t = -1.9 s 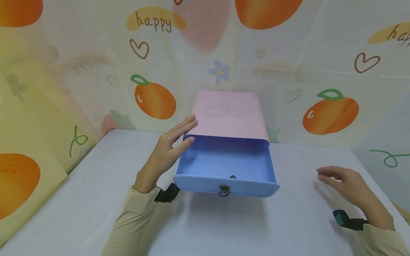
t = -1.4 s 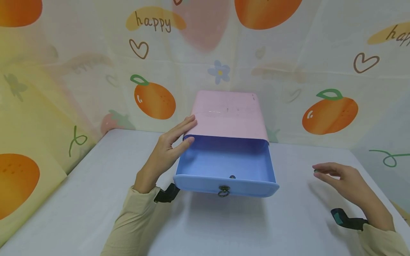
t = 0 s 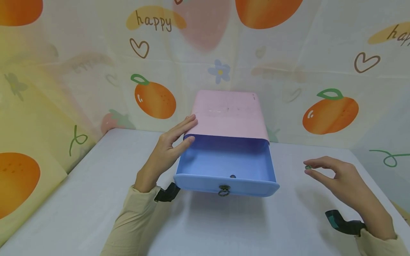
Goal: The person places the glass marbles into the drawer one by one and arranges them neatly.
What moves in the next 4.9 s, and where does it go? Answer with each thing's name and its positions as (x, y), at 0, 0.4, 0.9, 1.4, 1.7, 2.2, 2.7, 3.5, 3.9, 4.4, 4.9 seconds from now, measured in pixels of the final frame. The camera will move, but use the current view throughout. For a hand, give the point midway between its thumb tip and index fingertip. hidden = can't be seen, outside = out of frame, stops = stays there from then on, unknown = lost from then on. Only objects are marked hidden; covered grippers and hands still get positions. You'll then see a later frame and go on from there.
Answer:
green glass marble: (308, 168) (308, 167) (300, 168) (288, 168) (285, 163) (278, 157) (266, 153) (247, 154) (242, 156) (240, 159) (240, 161)
right hand: (301, 169) (300, 169) (292, 169) (282, 170) (279, 166) (273, 160) (260, 157) (243, 158) (237, 159) (235, 161) (236, 163)

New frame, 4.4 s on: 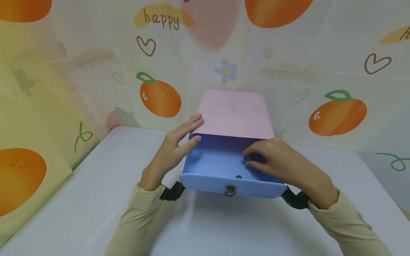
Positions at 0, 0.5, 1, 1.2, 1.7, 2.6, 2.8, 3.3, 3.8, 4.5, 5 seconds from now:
green glass marble: (247, 159) (247, 161) (244, 168) (246, 178) hidden hidden hidden hidden hidden hidden hidden
right hand: (241, 162) (242, 163) (242, 163) (243, 161) (253, 162) (271, 173) (272, 177) (265, 189) (268, 190) (254, 203) (242, 205)

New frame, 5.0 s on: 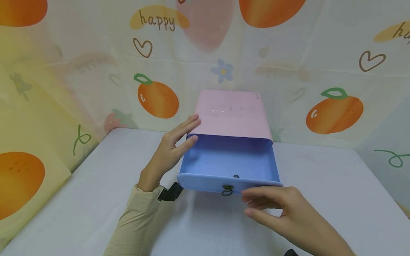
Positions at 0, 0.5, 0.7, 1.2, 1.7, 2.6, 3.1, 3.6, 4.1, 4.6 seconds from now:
blue plastic drawer with ring pull: (230, 168) (230, 168) (230, 168) (230, 168) (230, 168) (230, 167) (230, 165) (231, 162) (230, 158) (230, 154)
right hand: (240, 204) (235, 202) (232, 202) (226, 202) (220, 198) (219, 196) (220, 194) (221, 189) (222, 186) (225, 180)

